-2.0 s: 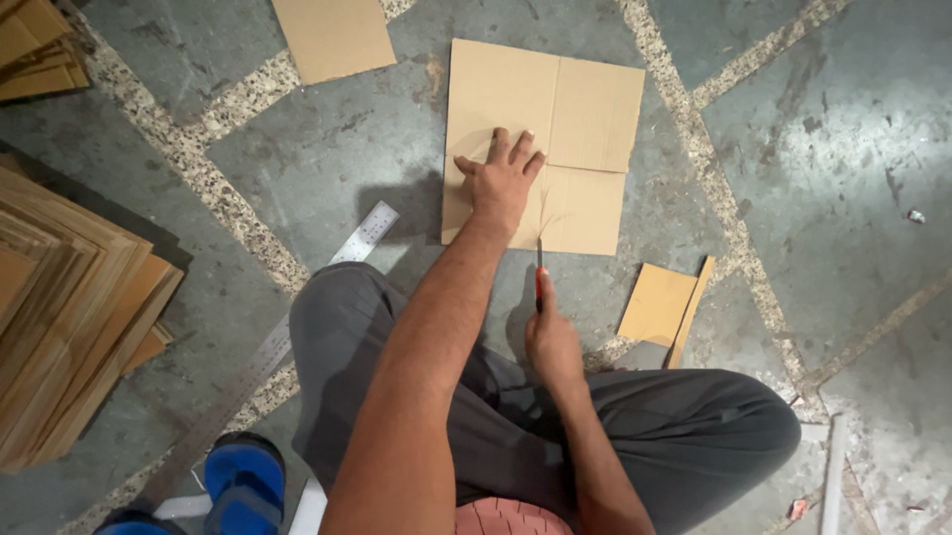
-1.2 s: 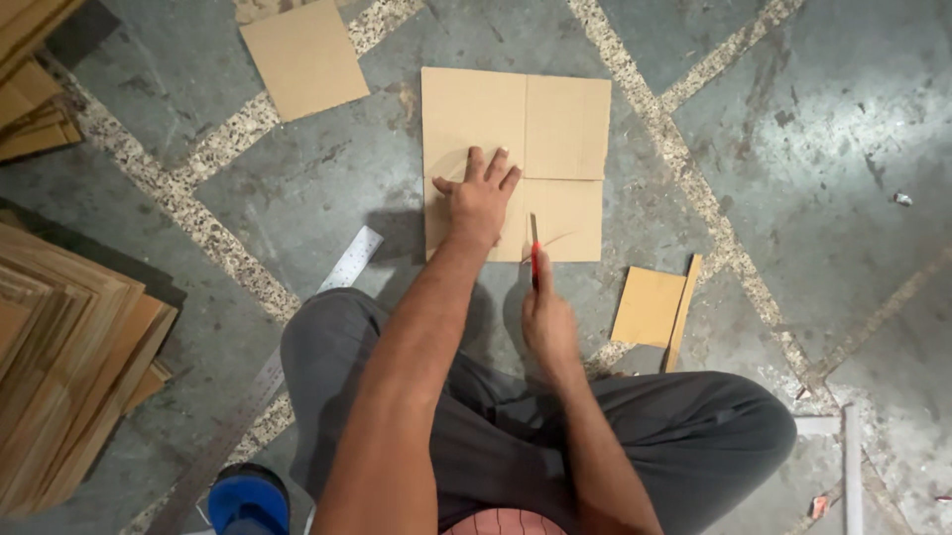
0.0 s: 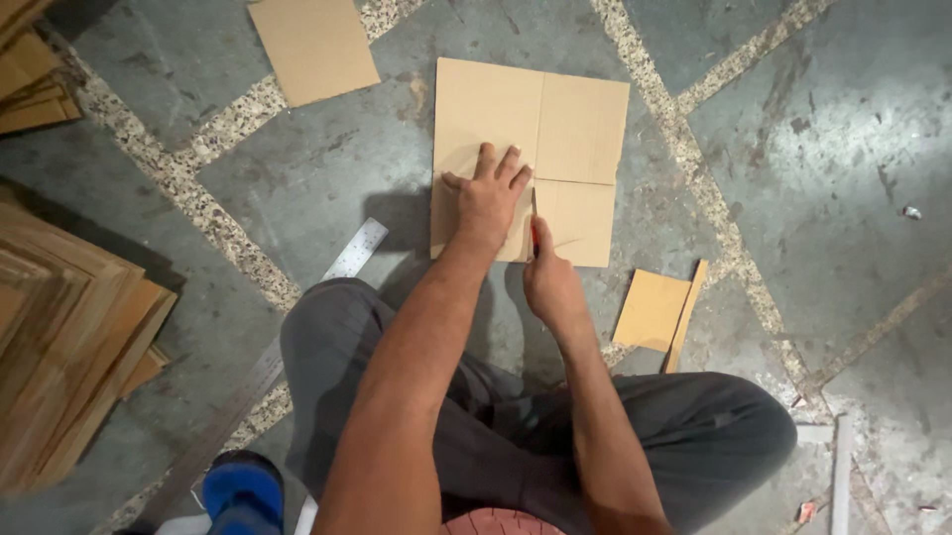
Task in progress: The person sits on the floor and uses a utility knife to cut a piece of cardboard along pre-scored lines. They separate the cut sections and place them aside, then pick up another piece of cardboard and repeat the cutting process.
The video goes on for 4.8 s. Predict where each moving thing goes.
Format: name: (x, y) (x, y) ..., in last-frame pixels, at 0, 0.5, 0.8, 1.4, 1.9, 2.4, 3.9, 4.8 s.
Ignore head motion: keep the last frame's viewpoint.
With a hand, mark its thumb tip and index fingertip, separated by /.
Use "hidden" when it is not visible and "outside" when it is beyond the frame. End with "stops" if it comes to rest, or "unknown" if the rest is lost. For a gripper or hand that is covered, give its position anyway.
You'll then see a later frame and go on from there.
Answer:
red utility knife: (534, 229) (533, 253) (532, 286) (523, 317) (535, 222) (536, 217) (525, 334) (525, 334)
creased L-shaped cardboard template: (509, 131) (509, 133) (511, 133) (507, 134) (509, 129) (511, 127) (499, 172) (491, 243)
stack of small tan cardboard squares: (574, 223) (574, 223) (574, 223) (574, 223) (574, 223) (574, 223) (556, 235) (659, 270)
left hand: (506, 198)/(523, 165) (499, 206)/(518, 161) (475, 200)/(500, 157) (492, 238)/(527, 166) (495, 238)/(529, 163) (495, 221)/(521, 161) (457, 189)/(453, 170) (434, 297)/(438, 269)
right hand: (537, 258)/(542, 216) (534, 289)/(541, 244) (530, 320)/(540, 272) (525, 356)/(538, 304) (530, 259)/(545, 213) (536, 252)/(544, 210) (586, 240)/(582, 227) (575, 323)/(553, 298)

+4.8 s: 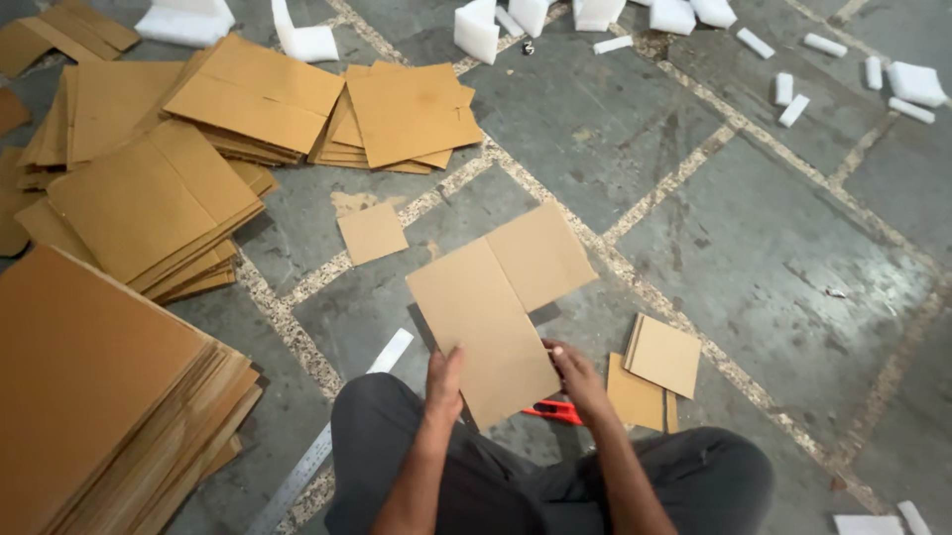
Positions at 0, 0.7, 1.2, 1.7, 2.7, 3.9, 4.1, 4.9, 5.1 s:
creased L-shaped cardboard template: (491, 305) (489, 314) (482, 319) (448, 301) (382, 286) (369, 306) (371, 296) (377, 299) (389, 300)
stack of L-shaped cardboard pieces: hidden (581, 266) (579, 281) (535, 310) (544, 265) (726, 263) stops
stack of small tan cardboard squares: (663, 355) (663, 355) (663, 355) (663, 355) (663, 355) (663, 355) (667, 341) (642, 387) (643, 385)
left hand: (459, 347)/(462, 334) (443, 355)/(454, 345) (430, 356)/(441, 350) (423, 350)/(435, 344) (375, 343)/(383, 336) (384, 329)/(397, 322) (382, 340)/(394, 334) (385, 343)/(399, 338) (388, 344)/(401, 338)
right hand: (563, 352)/(547, 345) (548, 376)/(539, 363) (541, 385)/(537, 365) (542, 380)/(539, 359) (581, 332)/(583, 301) (707, 310)/(721, 298) (677, 359)/(688, 299) (651, 387)/(644, 342) (653, 379)/(652, 341)

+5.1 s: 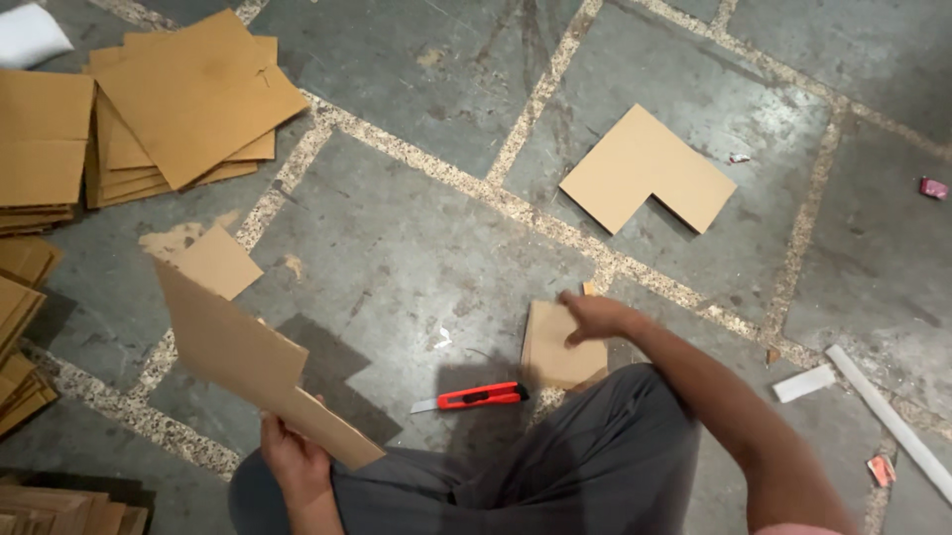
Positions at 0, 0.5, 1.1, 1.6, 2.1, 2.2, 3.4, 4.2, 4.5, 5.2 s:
creased L-shaped cardboard template: (250, 361) (299, 337) (339, 327) (422, 282) (441, 275) (446, 273) (480, 273) (389, 278) stops
stack of small tan cardboard squares: (565, 343) (735, 392) hidden hidden (706, 432) stops
orange square cardboard sheet: outside outside outside outside hidden hidden outside (307, 431) (329, 429) (306, 367)
left hand: (265, 412)/(279, 398) (302, 390)/(310, 383) (246, 424)/(243, 419) outside outside outside outside outside outside outside
right hand: (569, 341)/(563, 298) (721, 337)/(759, 314) (451, 352)/(444, 335) (497, 306)/(502, 306) (512, 308)/(521, 302) (514, 306)/(524, 298) (524, 305)/(527, 300) (381, 405)/(370, 395) (392, 403)/(380, 386) (393, 366)/(378, 337)

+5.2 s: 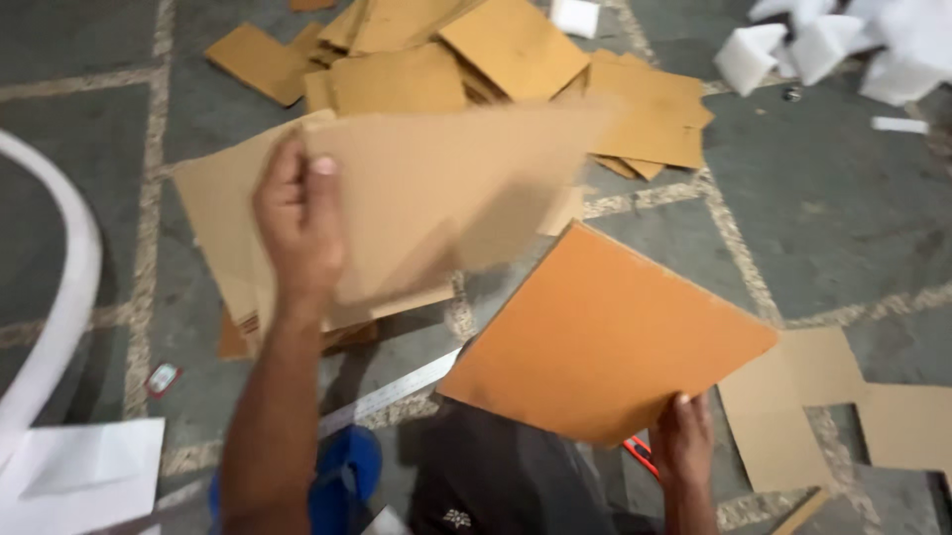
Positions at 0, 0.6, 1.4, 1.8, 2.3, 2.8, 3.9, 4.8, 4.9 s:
orange square cardboard sheet: (602, 339) (676, 362) (667, 374) (661, 356) (675, 368) (679, 351) (691, 379) (670, 363) (666, 374)
tan and orange cardboard sheets: (439, 201) (658, 309) (654, 321) (672, 333) (673, 366) (674, 351) (682, 337) (674, 352) (667, 367)
left hand: (336, 162)/(346, 162) (564, 279)/(578, 267) (536, 283)/(546, 270) (556, 296)/(577, 293) (589, 331)/(598, 315) (601, 319)/(602, 322) (609, 283)/(616, 298) (609, 339)/(599, 323) (606, 340)/(597, 324)
right hand: (683, 398)/(680, 368) (742, 418)/(750, 396) (751, 429)/(763, 409) (733, 414)/(761, 402) (716, 414)/(730, 401) (710, 391)/(722, 371) (753, 459)/(764, 446) (703, 410)/(722, 398) (704, 409)/(720, 398)

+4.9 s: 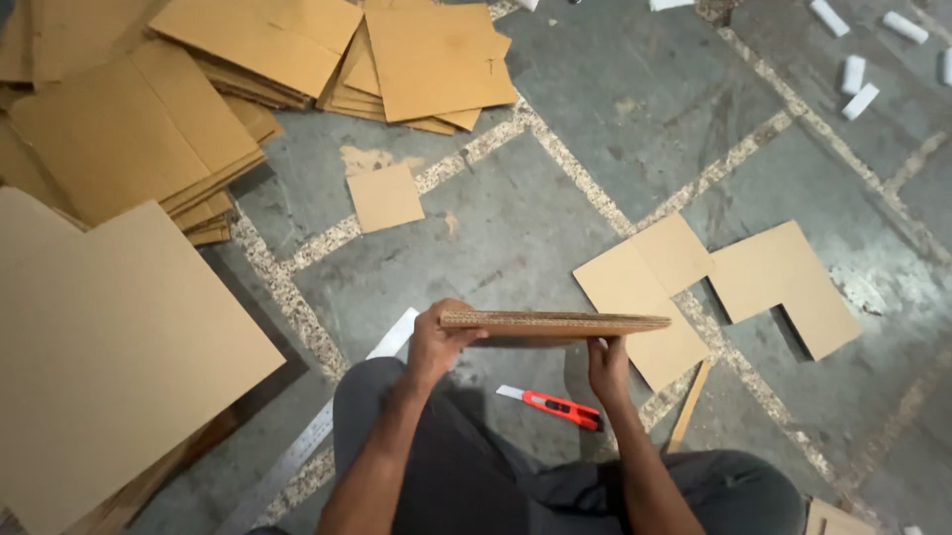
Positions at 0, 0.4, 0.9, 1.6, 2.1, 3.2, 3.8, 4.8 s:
creased L-shaped cardboard template: (641, 287) (649, 284) (657, 265) (685, 282) (665, 345) (554, 284) (518, 264) (523, 292)
orange square cardboard sheet: (550, 328) (497, 280) (453, 264) (457, 270) (483, 277) (552, 284) (611, 263) (591, 305)
left hand: (485, 321)/(472, 306) (440, 304)/(430, 294) (400, 287)/(386, 281) (406, 290)/(390, 281) (429, 307)/(411, 298) (479, 324)/(464, 311) (428, 294)/(404, 268) (450, 291)/(451, 284)
right hand: (593, 330)/(603, 314) (632, 338)/(657, 309) (660, 312)/(677, 308) (662, 324)/(644, 326) (630, 353)/(617, 347) (538, 317)/(556, 303) (586, 321)/(593, 304) (578, 322)/(584, 311)

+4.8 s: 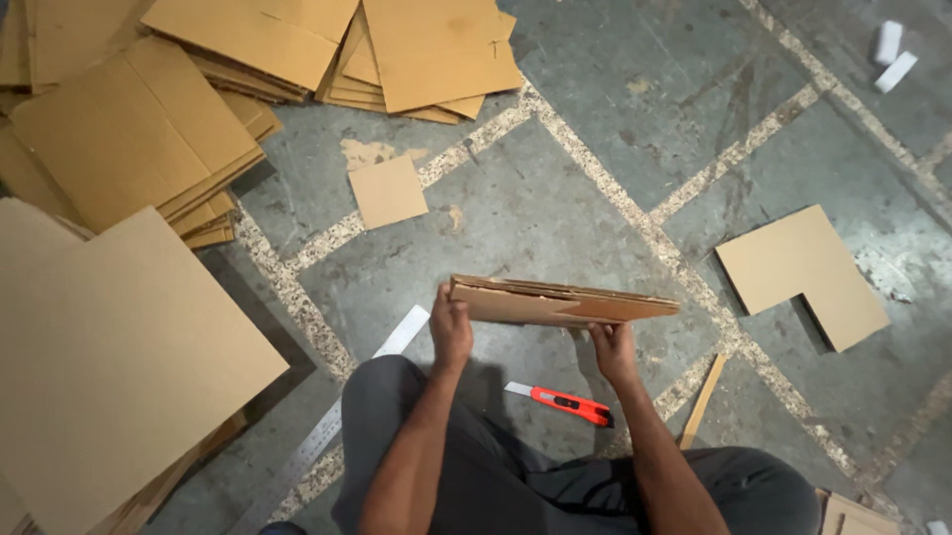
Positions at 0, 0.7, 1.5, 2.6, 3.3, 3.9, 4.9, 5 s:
creased L-shaped cardboard template: (528, 306) (478, 306) (535, 314) (515, 301) (507, 296) (502, 293) stops
orange square cardboard sheet: (602, 308) (510, 264) (527, 263) (591, 296) (579, 290) (570, 269) (545, 254) (545, 252)
left hand: (458, 299)/(459, 291) (427, 296)/(441, 284) (479, 318)/(474, 307) (451, 288)/(453, 279) (450, 291)/(448, 277) (454, 285)/(443, 282) (459, 300)/(438, 296) (458, 300)/(438, 296)
right hand: (590, 324)/(597, 313) (581, 331)/(592, 306) (588, 314)/(605, 299) (587, 319)/(591, 306) (582, 319)/(588, 313) (577, 321)/(579, 317) (568, 311)/(581, 304) (567, 310)/(580, 302)

